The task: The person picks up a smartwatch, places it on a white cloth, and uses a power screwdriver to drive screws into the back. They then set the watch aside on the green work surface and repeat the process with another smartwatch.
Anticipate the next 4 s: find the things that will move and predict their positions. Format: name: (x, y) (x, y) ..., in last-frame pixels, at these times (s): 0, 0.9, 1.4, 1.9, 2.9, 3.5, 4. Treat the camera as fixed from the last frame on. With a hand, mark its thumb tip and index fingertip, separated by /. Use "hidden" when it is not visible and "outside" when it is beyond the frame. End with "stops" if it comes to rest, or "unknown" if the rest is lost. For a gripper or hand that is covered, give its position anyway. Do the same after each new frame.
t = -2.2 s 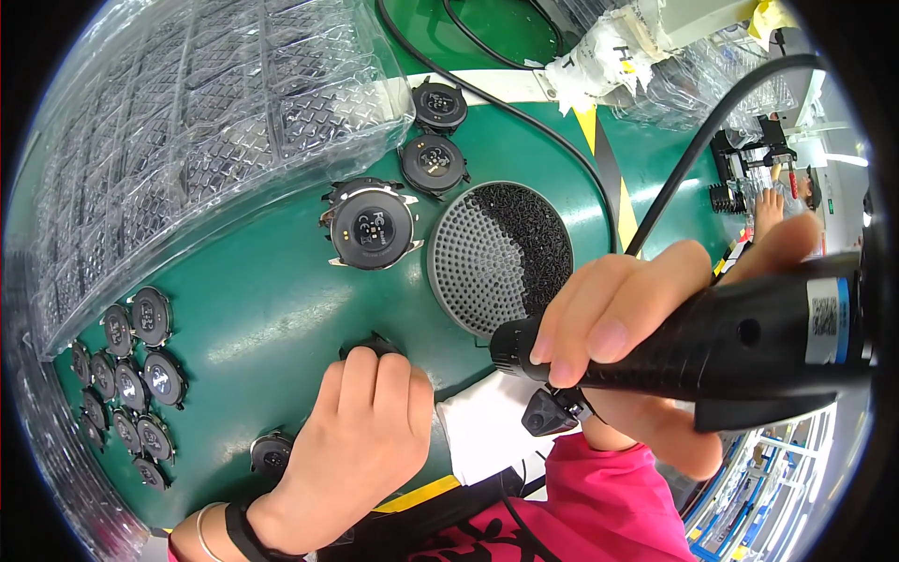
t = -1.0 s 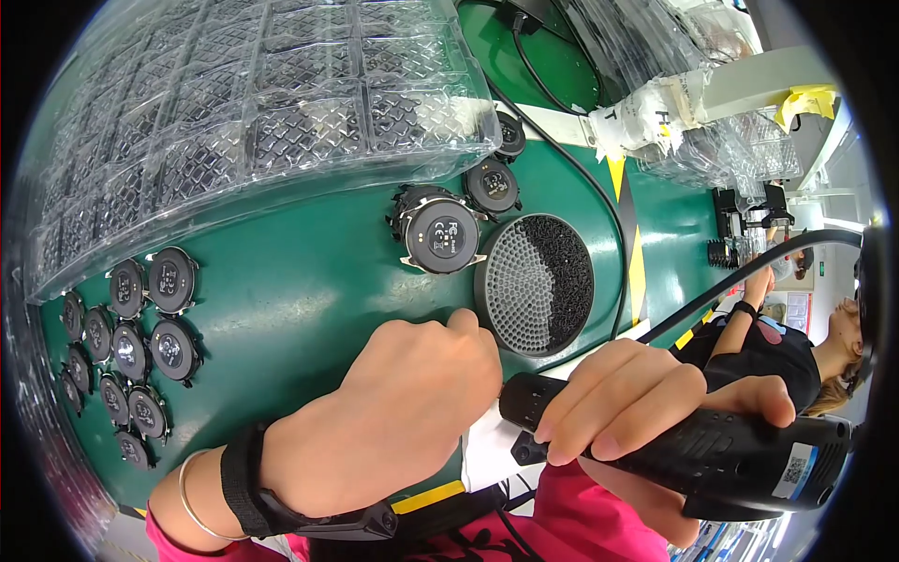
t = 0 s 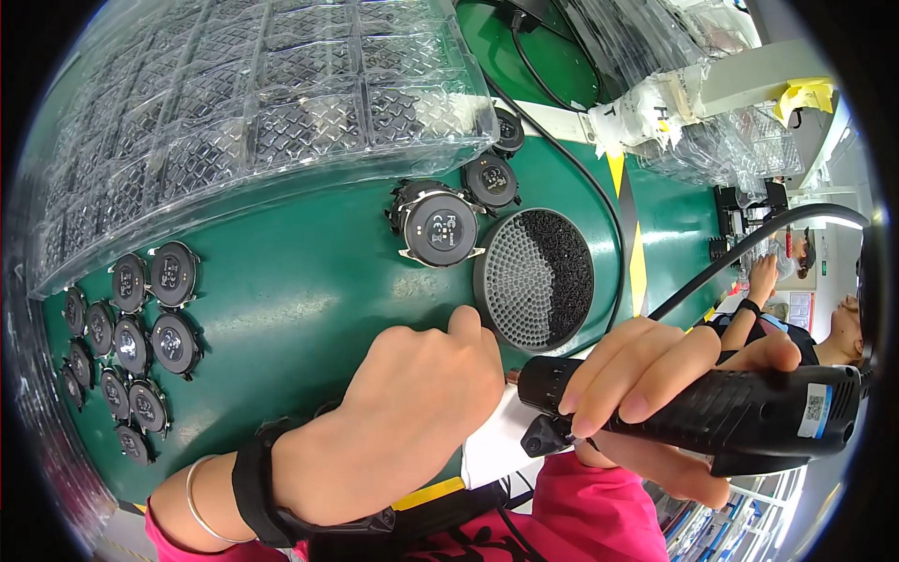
black power screwdriver: (695, 407) (685, 441) (685, 438) (712, 335) (733, 350) (730, 349) (711, 357)
black smartwatch body: hidden hidden hidden (440, 365) (460, 361) (464, 365) (468, 368)
left hand: (451, 384)/(445, 373) (435, 394)/(443, 379) (446, 390)/(446, 384) (495, 435)/(500, 425) (432, 416)/(477, 390) (429, 407)/(476, 385) (434, 412)/(485, 389)
right hand: (707, 520)/(794, 307) (670, 556)/(806, 346) (676, 553)/(809, 346) (777, 413)/(787, 235) (741, 439)/(780, 276) (719, 452)/(803, 280) (716, 457)/(803, 277)

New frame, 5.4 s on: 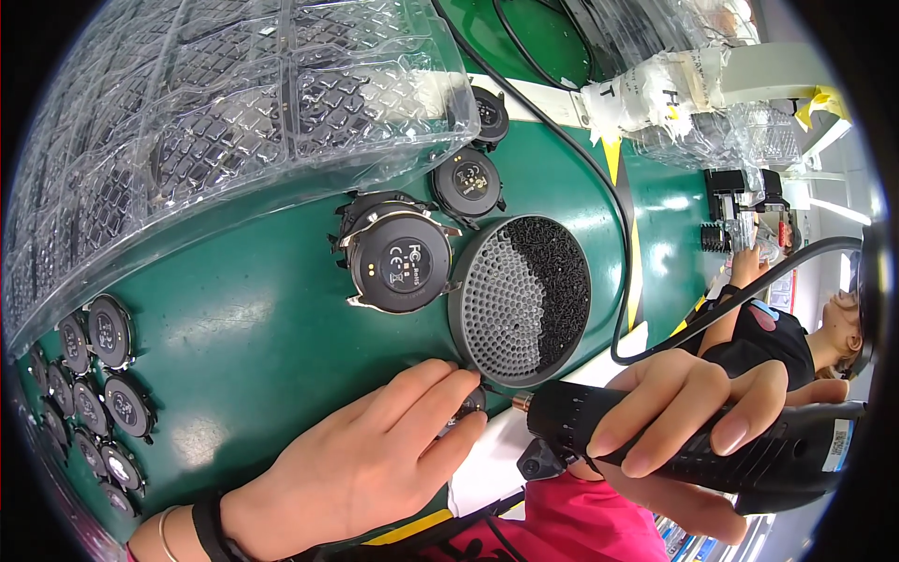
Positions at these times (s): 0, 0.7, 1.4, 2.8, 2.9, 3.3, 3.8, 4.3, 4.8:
black power screwdriver: (702, 443) (681, 470) (674, 474) (709, 394) (710, 395) (717, 390) (706, 396) (712, 384) (704, 405)
black smartwatch body: (459, 405) (459, 400) (457, 399) (433, 385) (426, 387) (413, 390) (415, 381) (426, 397) (434, 392)
round gray screw tray: (520, 301) (520, 301) (520, 301) (520, 301) (520, 301) (520, 301) (538, 306) (530, 301) (530, 301)
left hand: (437, 446)/(461, 415) (438, 449)/(476, 413) (434, 448)/(474, 412) (404, 430)/(450, 409) (404, 426)/(453, 400) (408, 440)/(460, 399) (428, 413)/(446, 386) (428, 434)/(447, 409) (419, 446)/(455, 405)
right hand: (706, 559)/(831, 347) (688, 524)/(683, 489) outside/(749, 447) (759, 515)/(800, 310) (755, 519)/(799, 311) (734, 543)/(794, 320) (776, 494)/(809, 325) (755, 513)/(800, 310) (739, 536)/(809, 285)

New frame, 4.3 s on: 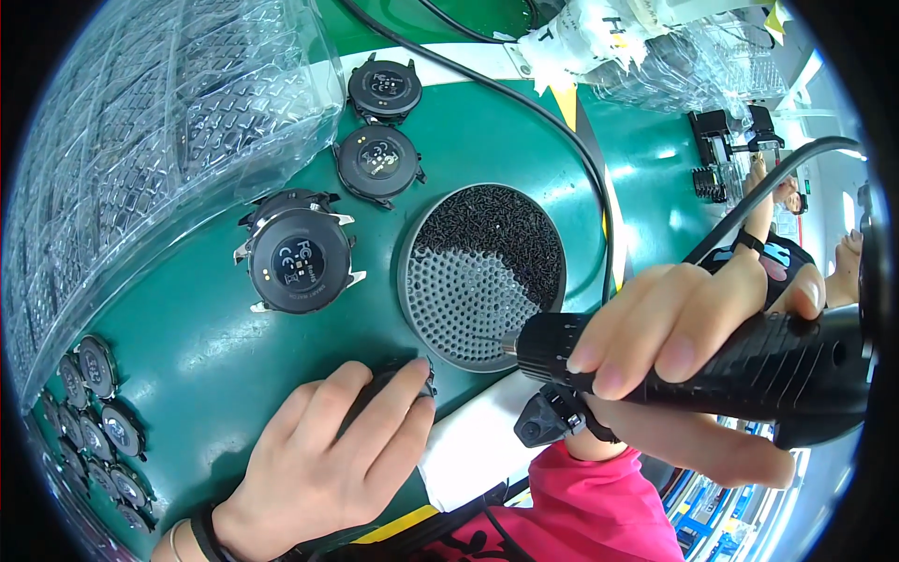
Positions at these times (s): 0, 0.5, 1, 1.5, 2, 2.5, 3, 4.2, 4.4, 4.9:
black power screwdriver: (702, 365) (683, 402) (727, 403) (728, 402) (670, 461) (648, 464) (653, 468) (661, 456) (658, 463) (610, 473)
black smartwatch body: (392, 395) (402, 388) (406, 390) (427, 384) (428, 386) (427, 384) (423, 391) (421, 383) stops
left hand: (395, 433)/(409, 406) (392, 445)/(416, 402) (442, 492)/(465, 456) (405, 434)/(428, 404) (406, 436)/(432, 405) (405, 437)/(431, 405) (422, 439)/(419, 419) (418, 429)/(424, 398) (418, 428)/(423, 397) (413, 432)/(413, 403)
right hand: (758, 532)/(814, 258) outside/(823, 222) outside/(795, 229) (760, 541)/(826, 295) outside/(810, 383) outside/(802, 403) outside/(793, 403) (771, 445)/(597, 488) (762, 450)/(581, 491) (697, 549)/(610, 473)

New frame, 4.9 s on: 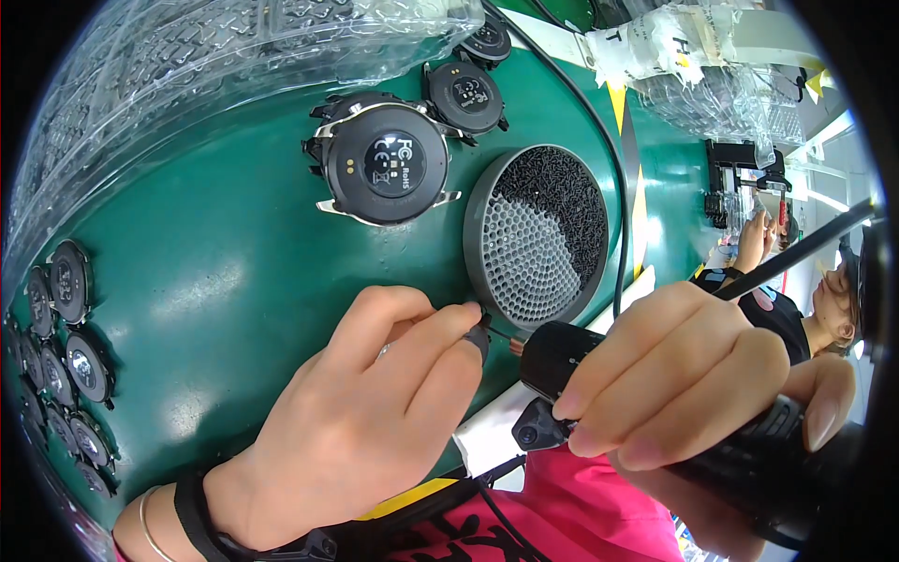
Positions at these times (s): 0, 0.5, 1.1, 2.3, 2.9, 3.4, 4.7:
black power screwdriver: (695, 421) (722, 415) (730, 380) (729, 396) (728, 411) (739, 347) (727, 389)
left hand: (440, 397)/(460, 360) (433, 397)/(458, 365) (431, 400)/(465, 367) (418, 388)/(465, 349) (441, 390)/(458, 351) (431, 382)/(450, 340) (415, 384)/(453, 331)
right hand: (752, 499)/(728, 400) (706, 558)/(829, 371) (758, 520)/(821, 333) (748, 544)/(827, 340) (782, 505)/(822, 313) (792, 486)/(819, 277) (758, 525)/(807, 331)

